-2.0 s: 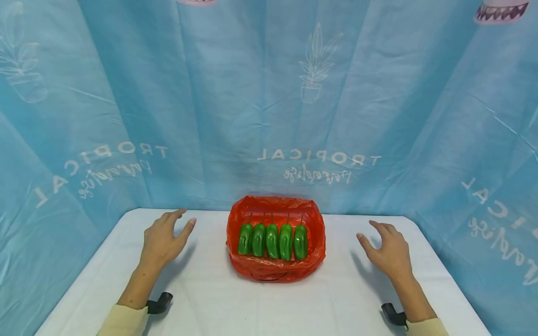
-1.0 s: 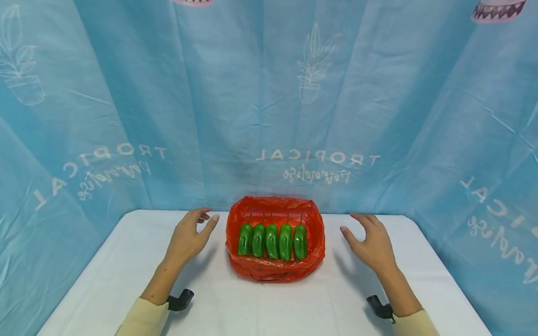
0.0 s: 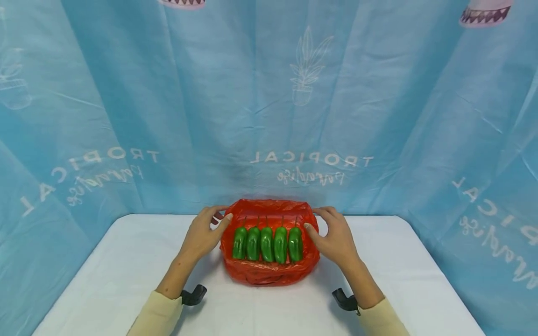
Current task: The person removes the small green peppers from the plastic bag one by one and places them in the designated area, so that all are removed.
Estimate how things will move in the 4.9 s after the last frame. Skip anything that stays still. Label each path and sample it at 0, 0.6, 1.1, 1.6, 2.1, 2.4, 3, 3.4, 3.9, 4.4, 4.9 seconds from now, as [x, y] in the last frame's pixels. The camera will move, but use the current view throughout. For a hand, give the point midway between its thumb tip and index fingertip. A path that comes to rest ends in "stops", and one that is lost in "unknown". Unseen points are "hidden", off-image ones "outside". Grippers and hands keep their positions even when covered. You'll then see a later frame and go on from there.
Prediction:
small green pepper: [295, 244] [295, 244] [295, 244] [295, 244] [294, 243] [293, 244] [294, 242] [292, 239] [293, 233] [297, 227] [313, 224]
right hand: [301, 218] [284, 220] [284, 227] [287, 232] [288, 238] [288, 240] [288, 236] [288, 234] [288, 225] [294, 217] [309, 213]

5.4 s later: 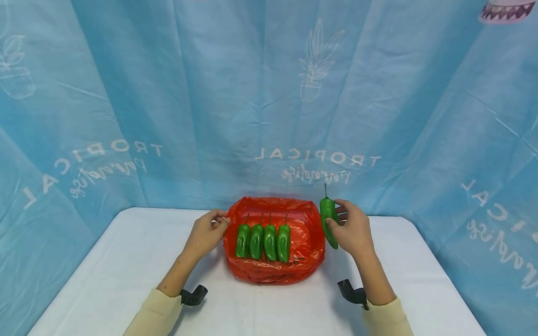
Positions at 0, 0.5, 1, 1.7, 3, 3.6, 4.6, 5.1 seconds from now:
small green pepper: [329, 221] [335, 223] [335, 229] [334, 237] stops
right hand: [325, 209] [332, 212] [332, 219] [331, 228] [334, 226] [328, 217] [304, 221] [293, 227]

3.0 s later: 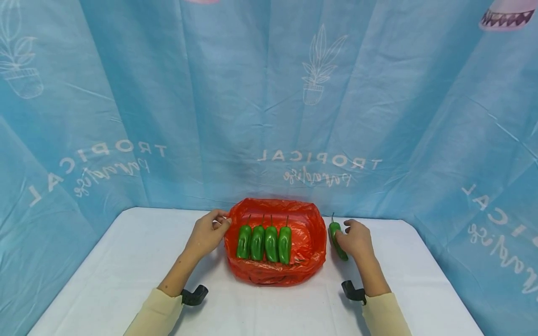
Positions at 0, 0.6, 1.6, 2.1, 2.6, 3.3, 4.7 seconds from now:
right hand: [335, 228] [329, 219] [305, 222] [294, 229] [285, 232] [280, 235] [281, 237]

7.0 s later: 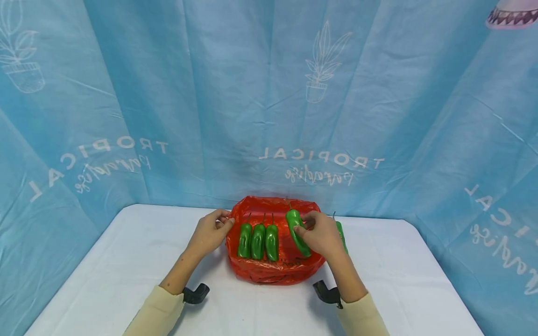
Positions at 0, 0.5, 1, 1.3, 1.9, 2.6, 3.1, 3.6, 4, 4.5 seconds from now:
small green pepper: [297, 233] [302, 230] [305, 227] [311, 228] [324, 230] [341, 232] [350, 232] [353, 236] stops
right hand: [292, 224] [298, 221] [302, 218] [307, 219] [321, 222] [338, 222] [346, 224] [349, 230] [351, 233] [350, 235]

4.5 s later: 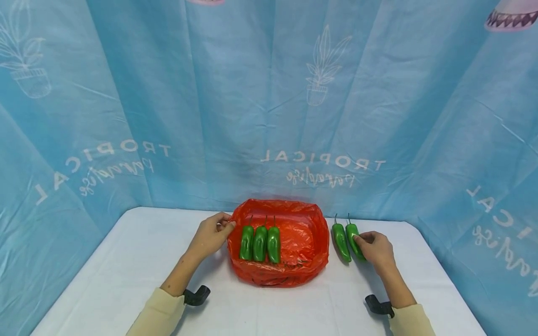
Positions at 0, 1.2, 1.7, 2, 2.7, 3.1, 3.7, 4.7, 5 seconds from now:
right hand: [352, 237] [352, 239] [353, 236] [355, 233] [345, 227] [337, 226] [322, 228] [296, 231] [288, 234]

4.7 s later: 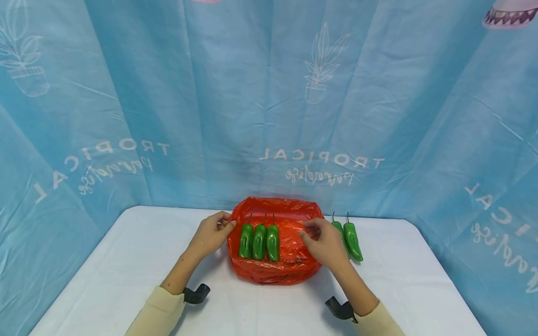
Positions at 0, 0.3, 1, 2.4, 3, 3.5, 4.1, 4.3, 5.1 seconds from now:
small green pepper: [272, 242] [272, 242] [272, 242] [274, 244] [274, 243] [275, 244] [278, 239] [282, 234] [296, 232]
right hand: [295, 229] [287, 232] [272, 235] [269, 238] [271, 240] [271, 241] [274, 233] [277, 228] [292, 225]

